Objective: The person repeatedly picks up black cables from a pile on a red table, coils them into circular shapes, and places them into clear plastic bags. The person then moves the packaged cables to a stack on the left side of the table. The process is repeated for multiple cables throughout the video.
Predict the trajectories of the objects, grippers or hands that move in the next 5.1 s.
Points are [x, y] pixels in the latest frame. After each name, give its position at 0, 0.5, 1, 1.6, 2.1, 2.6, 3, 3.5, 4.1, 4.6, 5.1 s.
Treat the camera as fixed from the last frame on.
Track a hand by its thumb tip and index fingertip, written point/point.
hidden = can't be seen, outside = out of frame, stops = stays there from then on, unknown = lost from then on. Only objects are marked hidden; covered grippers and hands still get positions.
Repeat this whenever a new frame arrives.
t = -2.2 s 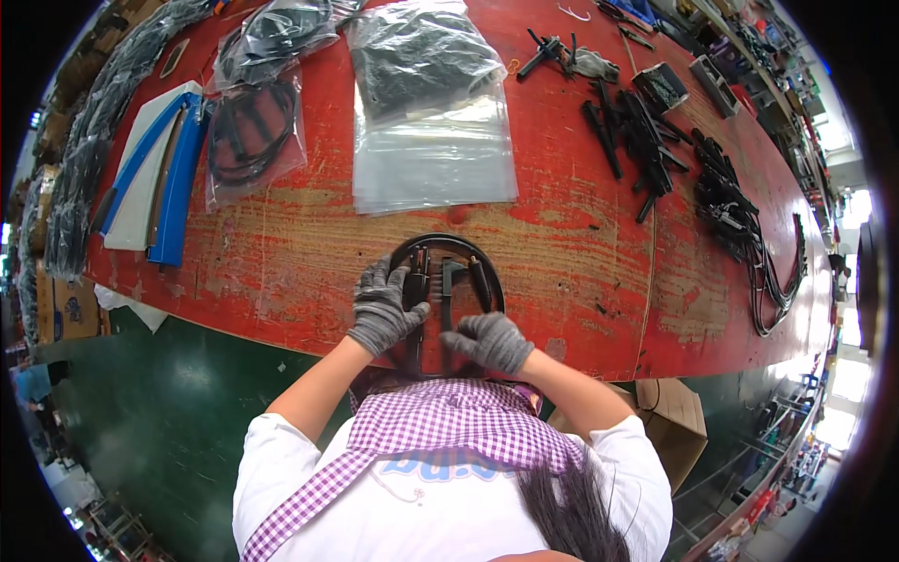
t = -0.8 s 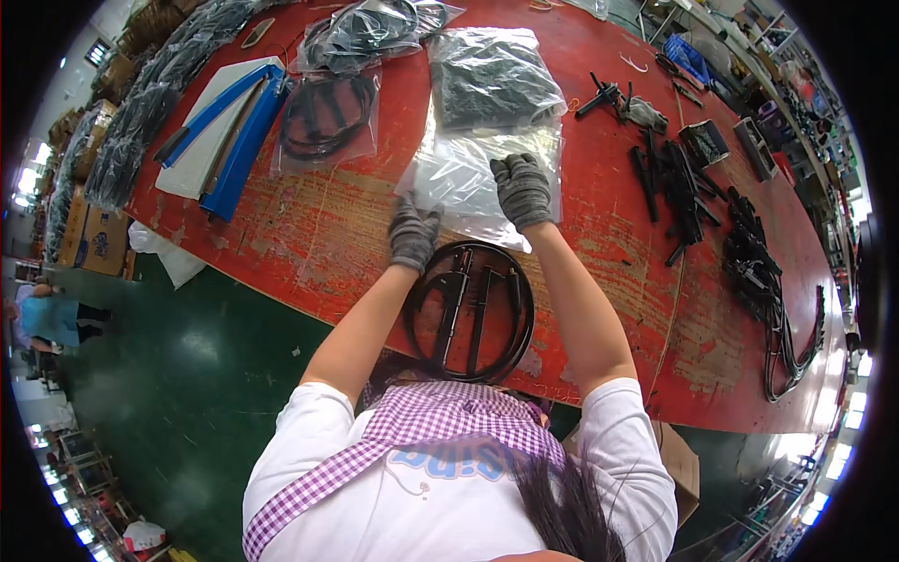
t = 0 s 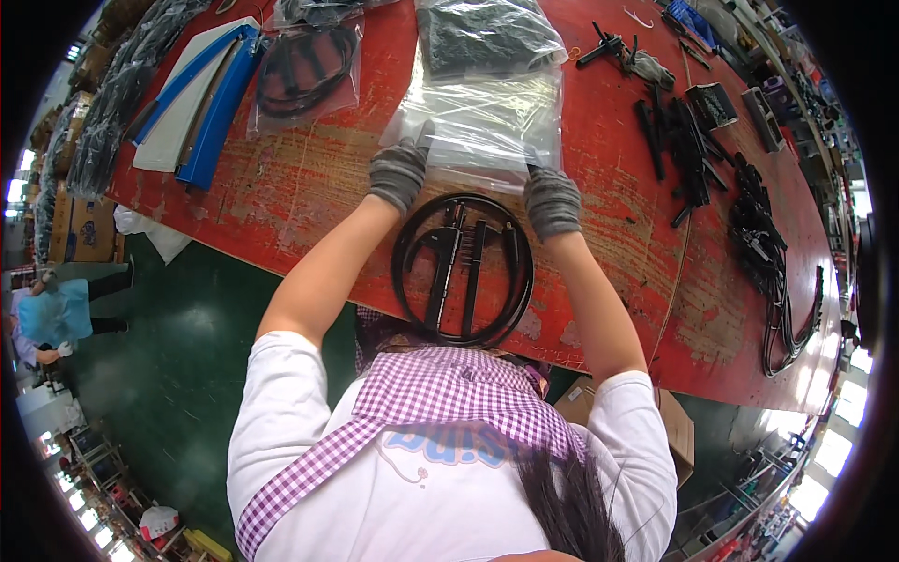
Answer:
black cable with electrode holder: [462, 270] [462, 270] [436, 281] [310, 54] stops
black wire brush hammer: [473, 278] [473, 278] [447, 288] hidden hidden hidden hidden hidden hidden hidden hidden
clear plastic bag: [478, 129] [481, 255] [445, 278] [310, 62] stops
black cable with electrode holder: hidden hidden hidden hidden hidden [755, 247] [727, 269] [653, 228] [430, 74] [416, 103] [516, 261]
left hand: [411, 155]/[420, 124] [389, 308]/[394, 295] [269, 294]/[281, 274] [247, 156]/[252, 143] [467, 283]/[475, 276] [454, 259]/[454, 254] [566, 206]/[573, 208] [523, 209]/[508, 224] [109, 150]/[118, 185] [171, 94]/[180, 119] [556, 184]/[547, 195]
right hand: [534, 181]/[532, 160] [503, 343]/[496, 318] [605, 297]/[586, 279] [401, 150]/[401, 138] [713, 244]/[726, 244] [747, 242]/[753, 233] [644, 266]/[645, 255] [577, 256]/[599, 225] [536, 173]/[555, 144] [553, 236]/[561, 235] [537, 187]/[569, 174]

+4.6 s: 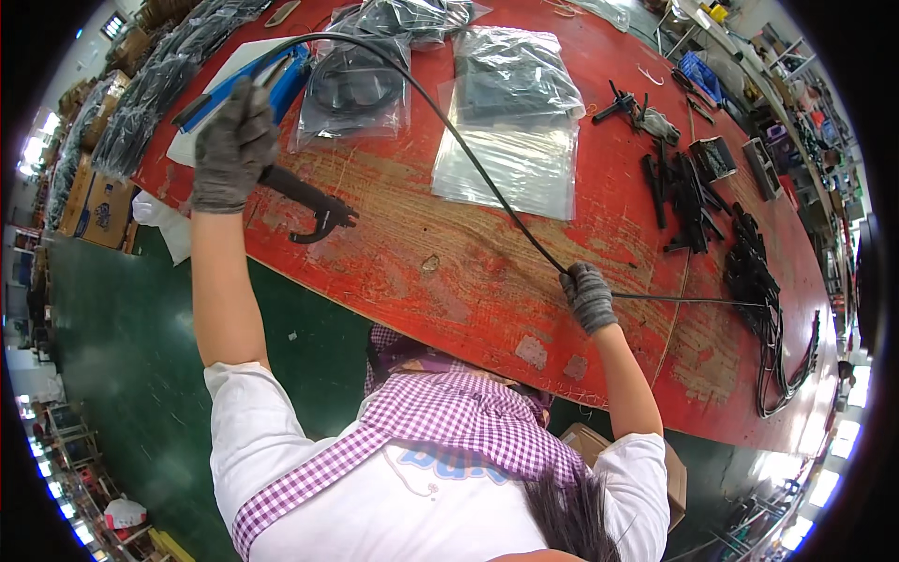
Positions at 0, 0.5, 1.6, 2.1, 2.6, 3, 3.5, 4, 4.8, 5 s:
black cable with electrode holder: [461, 140] [539, 279] [509, 215] [498, 288] [480, 295] [479, 300] [479, 301] [485, 302] [490, 299] [491, 296]
black wire brush hammer: hidden hidden hidden [652, 187] [652, 187] [652, 187] [581, 217] [488, 309] stops
left hand: [251, 84]/[256, 109] [577, 216]/[566, 227] [554, 161]/[529, 194] [499, 366]/[487, 350] [498, 304]/[492, 256] [460, 295]/[451, 256] [458, 296]/[448, 256] [467, 294]/[460, 257] [473, 297]/[464, 258] [483, 274]/[470, 241]
right hand: [563, 275]/[569, 275] [561, 218]/[586, 210] [554, 205]/[572, 202] [540, 269]/[565, 232] [524, 274]/[537, 249] [604, 233]/[627, 217] [584, 258]/[588, 235] [525, 184]/[528, 186] [501, 108]/[500, 102] [513, 180]/[507, 176]

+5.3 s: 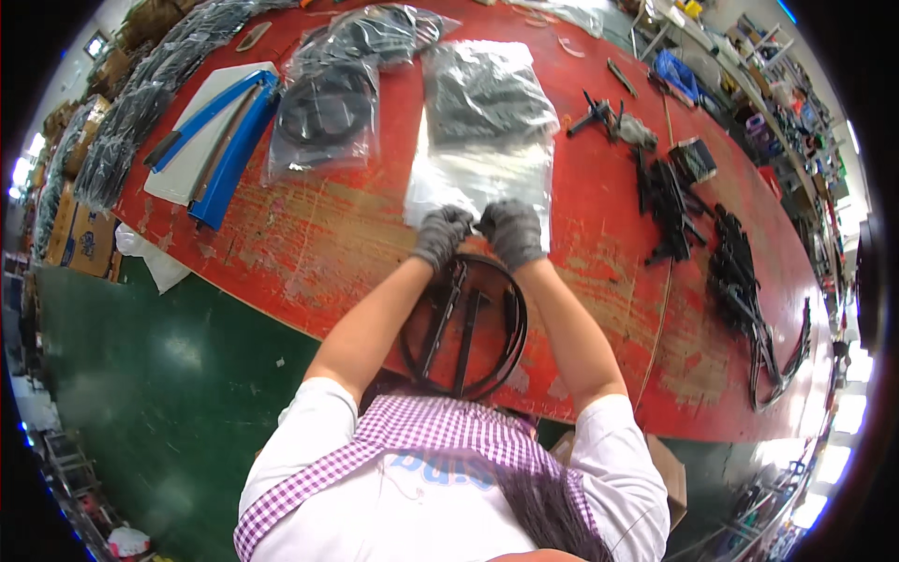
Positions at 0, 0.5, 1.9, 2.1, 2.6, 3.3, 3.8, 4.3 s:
black cable with electrode holder: [464, 327] [464, 327] [458, 348] [416, 288] [329, 116] stops
black wire brush hammer: [466, 340] [466, 340] [470, 357] [444, 306] hidden hidden hidden hidden
clear plastic bag: [480, 183] [487, 187] [464, 354] [417, 280] [329, 124] stops
black cable with electrode holder: hidden hidden hidden hidden hidden [732, 306] [696, 329] [594, 324]
left hand: [471, 216]/[470, 217] [480, 226]/[481, 209] [314, 349]/[335, 339] [303, 189]/[318, 184] [336, 230]/[344, 217] [429, 305]/[431, 299] [528, 266]/[527, 258] [563, 320]/[549, 328]
right hand: [481, 225]/[489, 220] [494, 209]/[495, 203] [612, 349]/[602, 331] [532, 214]/[510, 202] [441, 227]/[445, 220] [726, 303]/[736, 298] [643, 319]/[651, 316] [511, 349]/[523, 322]

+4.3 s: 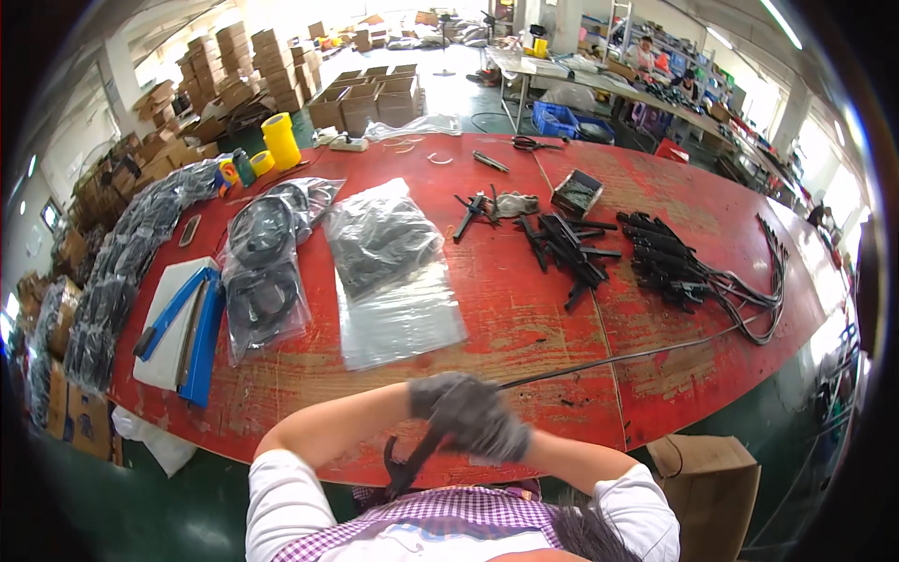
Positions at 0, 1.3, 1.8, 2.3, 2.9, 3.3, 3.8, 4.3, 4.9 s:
black cable with electrode holder: [513, 384] [395, 371] [411, 376] [411, 429] [420, 436] [416, 428] [418, 430] [416, 432] [413, 437]
black wire brush hammer: hidden hidden hidden hidden [574, 288] [574, 288] [580, 283] [431, 406] [417, 441]
left hand: [483, 393]/[476, 404] [376, 361]/[383, 349] [440, 413]/[431, 419] [396, 421]/[372, 397] [399, 438]/[379, 404] [395, 431]/[371, 404] [397, 430]/[375, 404] [400, 429]/[377, 403] [393, 438]/[380, 420]
right hand: [453, 433]/[451, 408] [396, 406]/[403, 388] [474, 351]/[438, 369] [449, 405]/[449, 377] [442, 417]/[438, 394] [439, 402]/[436, 379] [571, 299]/[578, 298] [454, 463]/[451, 456] [408, 333]/[413, 326]

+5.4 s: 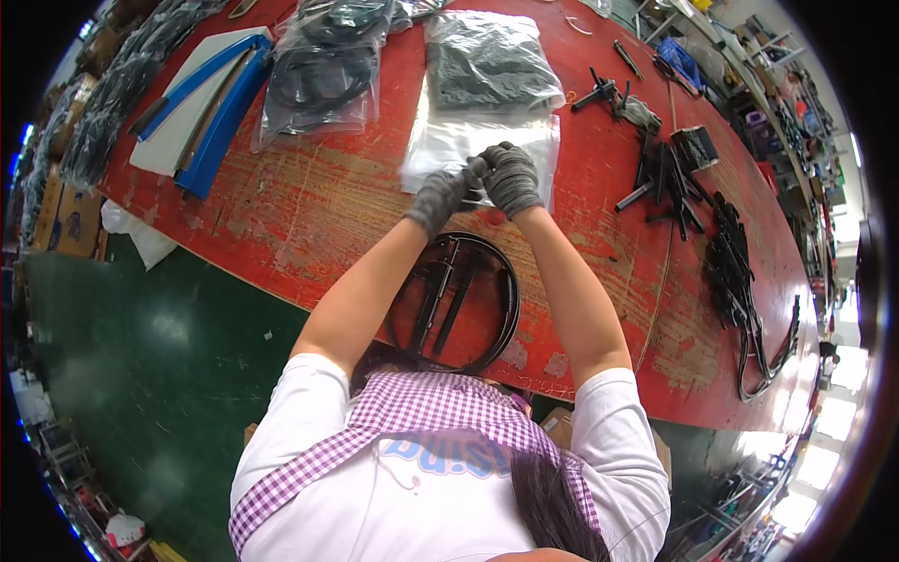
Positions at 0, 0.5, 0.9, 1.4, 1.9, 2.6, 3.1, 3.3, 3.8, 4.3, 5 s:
black cable with electrode holder: [454, 305] [454, 305] [454, 305] [454, 305] [425, 306] outside [421, 4] [421, 4] [421, 4] [421, 4] hidden
black wire brush hammer: [455, 306] [455, 306] [455, 306] [455, 306] [433, 313] hidden hidden hidden hidden hidden hidden
clear plastic bag: [480, 157] [481, 169] [481, 173] [489, 251] [420, 291] outside [401, 6] stops
black cable with electrode holder: hidden hidden hidden hidden hidden hidden hidden [719, 326] [704, 339] [586, 329] [486, 269]
left hand: [474, 175]/[477, 169] [450, 198]/[441, 184] [444, 184]/[445, 176] [405, 270]/[433, 247] [362, 362]/[371, 352] [284, 18]/[290, 4] [425, 280]/[429, 275] [422, 281]/[423, 278] [470, 258]/[475, 256] [555, 335]/[556, 334] [451, 207]/[448, 227]
right hand: [473, 158]/[485, 161] [487, 147]/[500, 155] [521, 217]/[528, 203] [513, 341]/[509, 319] [511, 363]/[490, 354] [501, 72]/[497, 62] [708, 305]/[711, 308] [711, 323]/[725, 328] [669, 307]/[666, 318] [496, 382]/[487, 361] [470, 281]/[497, 268]

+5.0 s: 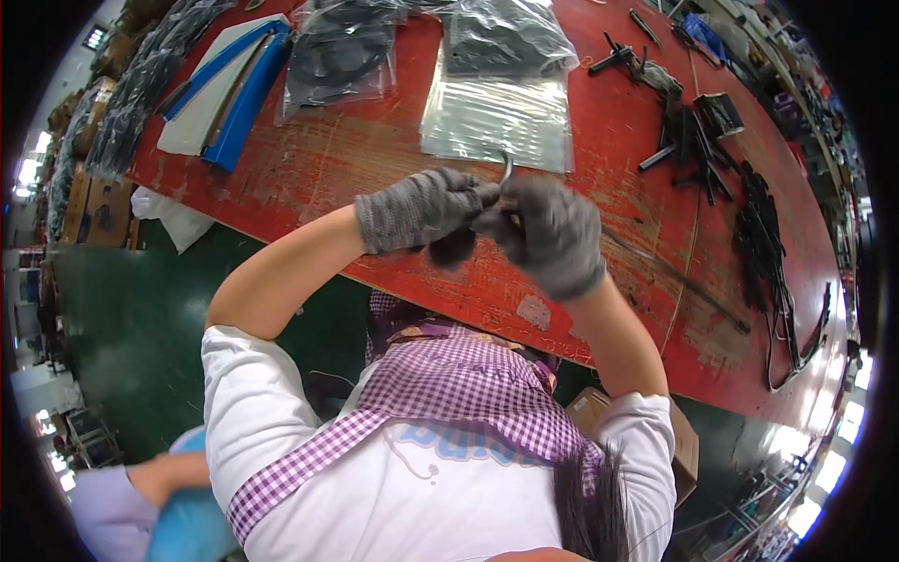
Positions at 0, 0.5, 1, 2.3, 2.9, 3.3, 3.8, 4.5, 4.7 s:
black cable with electrode holder: [499, 211] [398, 146] [509, 181] [493, 250] [489, 250] [483, 249] [481, 251] [474, 258] [477, 259]
black wire brush hammer: [659, 156] [659, 156] [659, 156] [659, 156] [659, 156] [659, 156] [659, 156] [672, 152] [597, 197]
left hand: [461, 151]/[460, 173] [303, 77]/[301, 118] [543, 168]/[541, 138] [495, 212]/[488, 194] [490, 218]/[492, 203] [396, 224]/[389, 196] [443, 226]/[460, 200] [425, 237]/[444, 213] [428, 239]/[446, 213]
right hand: [481, 220]/[509, 208] [566, 283]/[575, 282] [611, 142]/[560, 154] [529, 232]/[536, 208] [529, 230]/[534, 208] [529, 231]/[535, 208] [525, 237]/[530, 210] [652, 154]/[657, 156] [597, 231]/[591, 222]

